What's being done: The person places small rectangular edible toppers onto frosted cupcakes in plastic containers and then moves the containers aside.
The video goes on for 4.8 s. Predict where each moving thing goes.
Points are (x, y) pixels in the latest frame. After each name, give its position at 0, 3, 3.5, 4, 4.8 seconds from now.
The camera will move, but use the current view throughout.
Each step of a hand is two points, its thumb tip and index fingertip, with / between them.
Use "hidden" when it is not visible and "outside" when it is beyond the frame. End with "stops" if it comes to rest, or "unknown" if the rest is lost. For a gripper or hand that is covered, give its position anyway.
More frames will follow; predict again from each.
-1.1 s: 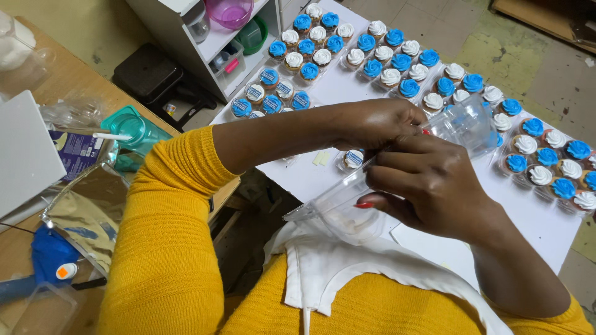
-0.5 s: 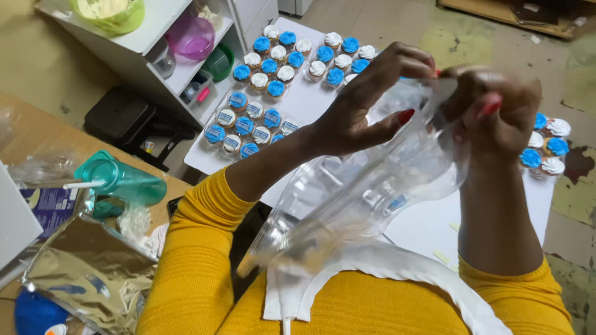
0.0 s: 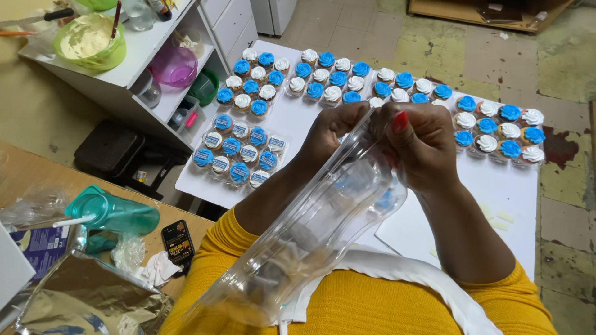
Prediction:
clear plastic container lid: (312, 219) hidden (428, 158) (371, 169) (372, 156)
spare clear plastic lid: (303, 214) (20, 269) (80, 254) (80, 254) hidden
left hand: (384, 141)/(357, 142) (72, 295)/(53, 291) (202, 193)/(213, 185) (327, 167)/(316, 145) (340, 164)/(332, 142)

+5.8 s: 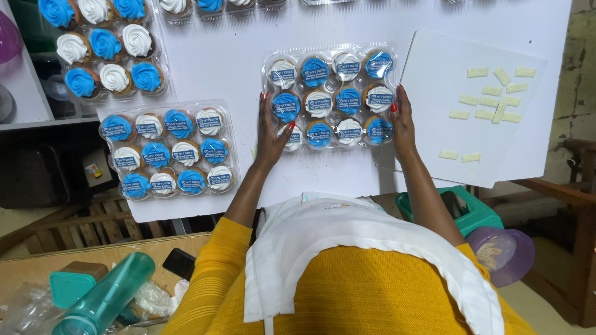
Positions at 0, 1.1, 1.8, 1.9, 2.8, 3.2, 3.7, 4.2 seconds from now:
left hand: (291, 124)/(267, 95) (293, 128)/(267, 98) (301, 136)/(269, 109) (301, 137)/(269, 110) (306, 138)/(271, 116) (309, 139)/(272, 119) (315, 142)/(278, 123) (269, 95)/(262, 81)
right hand: (394, 107)/(401, 86) (409, 127)/(416, 112) (368, 135)/(370, 135) (368, 134)/(369, 134) (372, 124)/(373, 124) (369, 129)/(370, 127) (331, 152)/(334, 153) (342, 153)/(345, 155)

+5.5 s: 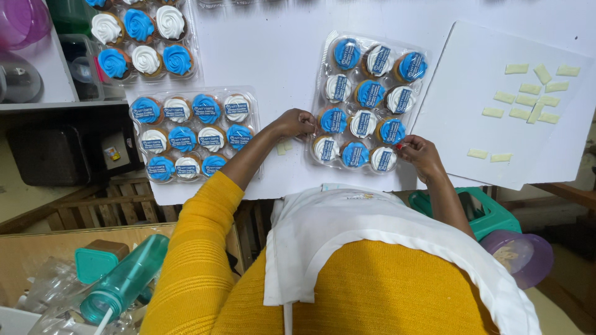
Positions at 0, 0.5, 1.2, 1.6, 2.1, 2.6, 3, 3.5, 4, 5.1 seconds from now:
clear plastic container lid: (368, 104) (365, 106) (369, 103) (369, 105) (367, 106) (368, 104) (365, 102) (363, 100) (357, 107) (174, 142)
tray of cupcakes with logo toppers: (367, 109) (364, 110) (368, 107) (368, 108) (366, 110) (368, 108) (365, 106) (364, 104) (359, 109) (177, 144)
left hand: (317, 131)/(315, 128) (314, 132)/(314, 129) (329, 70)/(328, 66) (328, 70)/(323, 68) (323, 78)/(322, 70) (310, 139)/(314, 130) (313, 134)/(313, 127) (314, 131)/(312, 119) (324, 144)/(298, 118) (209, 188)/(203, 190)
right hand: (399, 149)/(401, 142) (396, 150)/(399, 142) (419, 89)/(419, 83) (419, 87)/(418, 87) (416, 97)/(415, 93) (400, 155)/(399, 147) (398, 148)/(398, 141) (397, 143)/(397, 137) (402, 126)/(400, 115) (174, 99)/(177, 84)

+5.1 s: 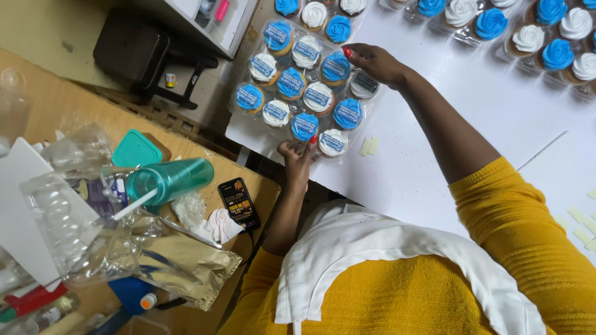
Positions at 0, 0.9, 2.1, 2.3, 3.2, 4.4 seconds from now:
open tray of blue and white swirl cupcakes: (319, 14) (319, 14) (319, 14) (319, 14) (319, 14) outside
left hand: (311, 141)/(295, 143) (459, 150)/(465, 150) (401, 29)/(396, 55) outside (421, 76)/(419, 76) outside
right hand: (349, 52)/(346, 45) (516, 234)/(521, 220) (476, 178)/(467, 171) (463, 153)/(451, 148) (471, 57)/(471, 53) (362, 15)/(366, 3)

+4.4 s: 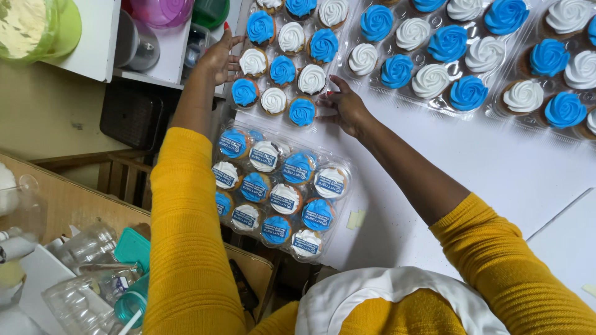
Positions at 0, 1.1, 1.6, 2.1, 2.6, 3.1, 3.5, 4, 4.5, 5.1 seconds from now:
open tray of blue and white swirl cupcakes: (290, 39) (407, 88) (481, 207) (471, 209) stops
small rectangular edible topper: outside outside outside outside (545, 304) (508, 271) (490, 268) (477, 269) (473, 239) (474, 235)
left hand: (226, 26)/(246, 39) (321, 11)/(328, 20) (502, 147)/(485, 152) (533, 186)/(532, 174) (526, 315)/(525, 312) (523, 309)/(523, 301) (490, 289)/(491, 287) (485, 292)/(494, 278) (464, 267)/(488, 264) (461, 265)/(482, 260)
right hand: (326, 96)/(331, 76) (471, 165)/(478, 119) (457, 283)/(467, 250) (535, 327)/(531, 322) outside (557, 315)/(555, 311) (526, 320)/(539, 312) (508, 310)/(513, 305) (500, 267)/(509, 266) (560, 295)/(571, 298)

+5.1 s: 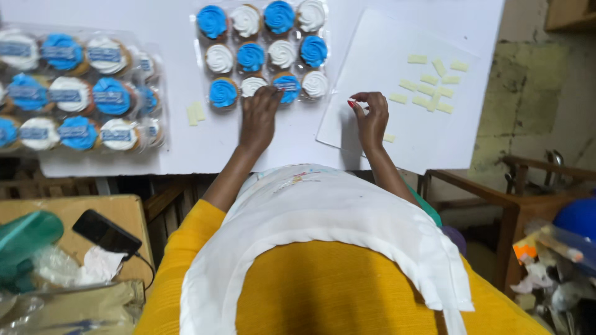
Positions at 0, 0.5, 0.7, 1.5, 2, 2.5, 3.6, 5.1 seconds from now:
small rectangular edible topper: (389, 138) (385, 138) (383, 142) (312, 120) (317, 85) stops
small rectangular edible topper: (192, 116) (192, 116) (192, 116) (192, 116) (192, 116) (192, 116) (228, 133) (249, 96)
small rectangular edible topper: (199, 112) (199, 112) (199, 112) (199, 112) (199, 112) (199, 112) (234, 131) (230, 131)
left hand: (271, 107)/(283, 93) (284, 112)/(299, 97) (302, 113)/(314, 103) (303, 119)/(306, 112) (288, 114)/(294, 105) (273, 118)/(275, 111) (231, 137)/(223, 128) (239, 139)/(216, 123)
right hand: (352, 102)/(354, 97) (386, 140)/(392, 136) (384, 143)/(392, 140) (318, 127)/(319, 114) (323, 89)/(324, 79) (324, 86)/(320, 81) (315, 115)/(312, 113) (261, 97)/(253, 87)

